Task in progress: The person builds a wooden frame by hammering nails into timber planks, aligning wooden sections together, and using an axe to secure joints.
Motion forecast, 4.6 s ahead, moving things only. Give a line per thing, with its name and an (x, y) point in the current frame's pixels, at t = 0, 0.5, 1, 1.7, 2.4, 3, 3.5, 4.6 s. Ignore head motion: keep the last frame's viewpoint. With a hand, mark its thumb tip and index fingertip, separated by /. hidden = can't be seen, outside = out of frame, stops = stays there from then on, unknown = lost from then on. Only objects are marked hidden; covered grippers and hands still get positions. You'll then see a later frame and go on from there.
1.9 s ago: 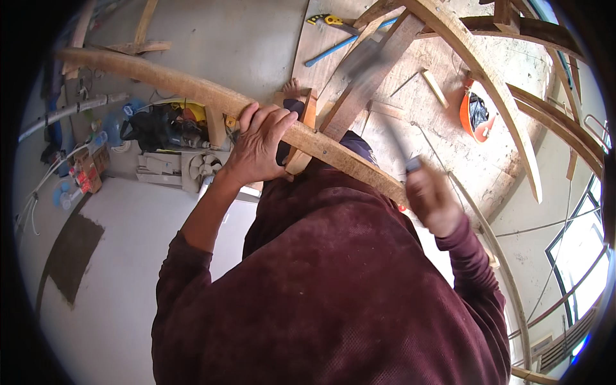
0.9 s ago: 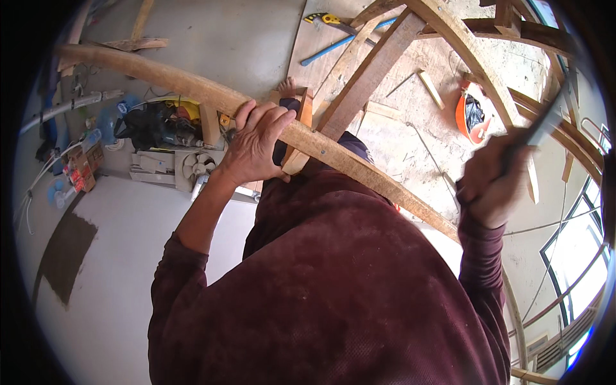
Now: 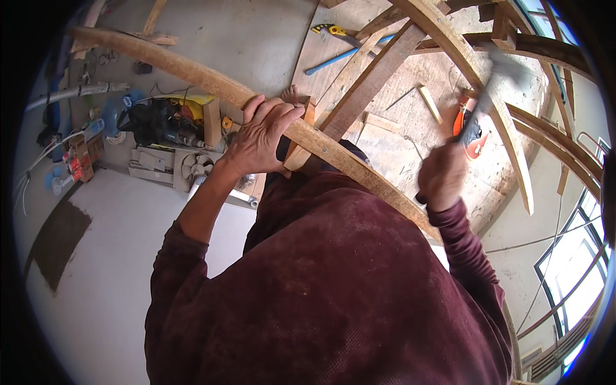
small axe with dark metal handle: (481, 108) (419, 117) (511, 118) (357, 152) (413, 175) (416, 183) (283, 173) (47, 220)
long curved timber plank: (284, 123) (285, 104) (287, 106) (287, 113) (271, 77) (277, 66) (342, 105) (249, 64)
left hand: (289, 173)/(301, 106) (288, 164)/(299, 102) (290, 161)/(297, 109) (289, 166)/(298, 112) (264, 70)/(249, 73) (255, 53)/(237, 30) (231, 59)/(219, 58) (250, 85)/(242, 52)
right hand: (431, 153)/(421, 165) (401, 168)/(406, 167) (491, 153)/(465, 165) (389, 184)/(395, 182) (379, 202)/(380, 206) (367, 204)/(377, 193) (289, 206)/(300, 194) (110, 296)/(86, 261)

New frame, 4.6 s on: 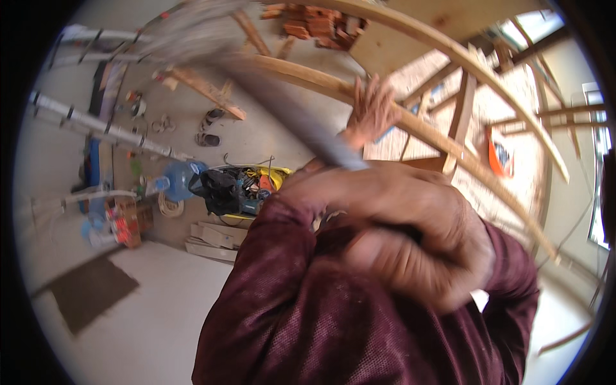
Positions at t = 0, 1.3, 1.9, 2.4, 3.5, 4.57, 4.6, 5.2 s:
small axe with dark metal handle: (274, 101) (334, 83) (246, 41) (240, 52) (230, 48) (382, 145) (382, 145) (339, 117)
long curved timber plank: (385, 109) (271, 67) (271, 67) (247, 73) (255, 65) (307, 100) (307, 99) (283, 72)
long arched timber plank: (433, 40) (433, 40) (433, 40) (433, 40) (433, 40) (377, 39) (376, 38) (357, 17)
left hand: (399, 120)/(391, 95) (204, 129)/(209, 130) (189, 87)/(164, 83) (188, 83)/(180, 70) (189, 79)/(185, 65) (286, 9)/(305, 11) (285, 9)/(304, 10) outside
right hand: (377, 263)/(364, 181) (340, 107)/(343, 103) (245, 58)/(255, 54) (230, 65)/(243, 67) (222, 71)/(229, 62) (398, 141)/(389, 129) (397, 140)/(388, 129) (347, 106)/(347, 107)

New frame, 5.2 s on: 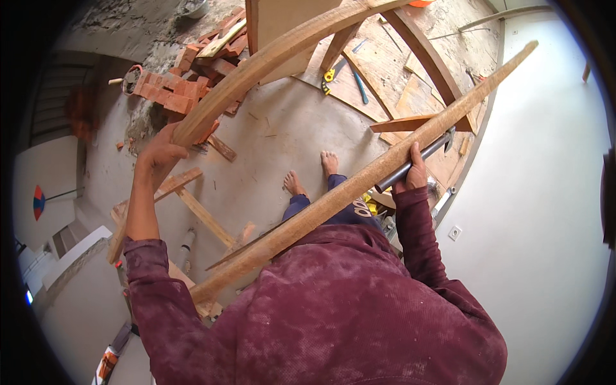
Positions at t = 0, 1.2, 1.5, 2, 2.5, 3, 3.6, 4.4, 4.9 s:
small axe with dark metal handle: (419, 158) (396, 192) (362, 228) (319, 243) (311, 236) (345, 230) (334, 247) (289, 249) (301, 260)
long curved timber plank: (351, 190) (307, 213) (316, 226) (272, 243) (275, 235) (214, 259) (228, 245) (315, 209) (315, 209)
long arched timber plank: (260, 64) (251, 81) (230, 88) (184, 130) (195, 122) (156, 175) stops
left hand: (186, 156)/(192, 127) (203, 136)/(199, 124) (163, 160)/(166, 149) (139, 181)/(136, 175) (146, 178)/(148, 167) (190, 245)/(178, 233) (188, 256)/(185, 258) (167, 299)/(172, 295) (158, 281)/(147, 278)
right hand: (414, 145)/(405, 142) (398, 175)/(391, 165) (373, 206)/(363, 192) (327, 226)/(319, 211) (319, 226)/(311, 210) (335, 234)/(334, 217) (325, 261)/(326, 261) (295, 270)/(298, 268) (293, 274)/(296, 275)

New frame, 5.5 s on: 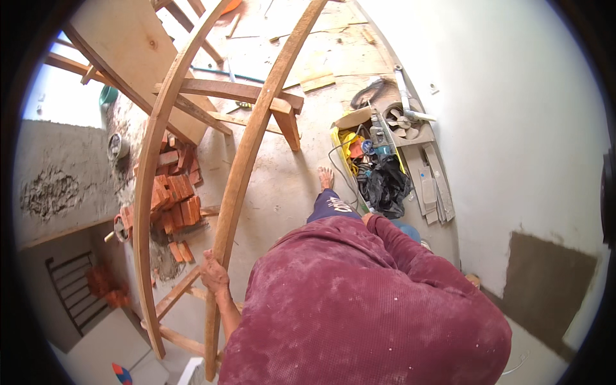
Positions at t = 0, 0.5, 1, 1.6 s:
small axe with dark metal handle: (354, 194) (377, 184) (370, 142) (359, 94)
left hand: (207, 250)/(214, 252) (207, 257)/(204, 259) (217, 263)/(212, 262) (237, 182)/(228, 185)
right hand: (358, 226)/(358, 223) (382, 200)/(385, 199) (376, 158)/(378, 155) (371, 102)/(373, 101)

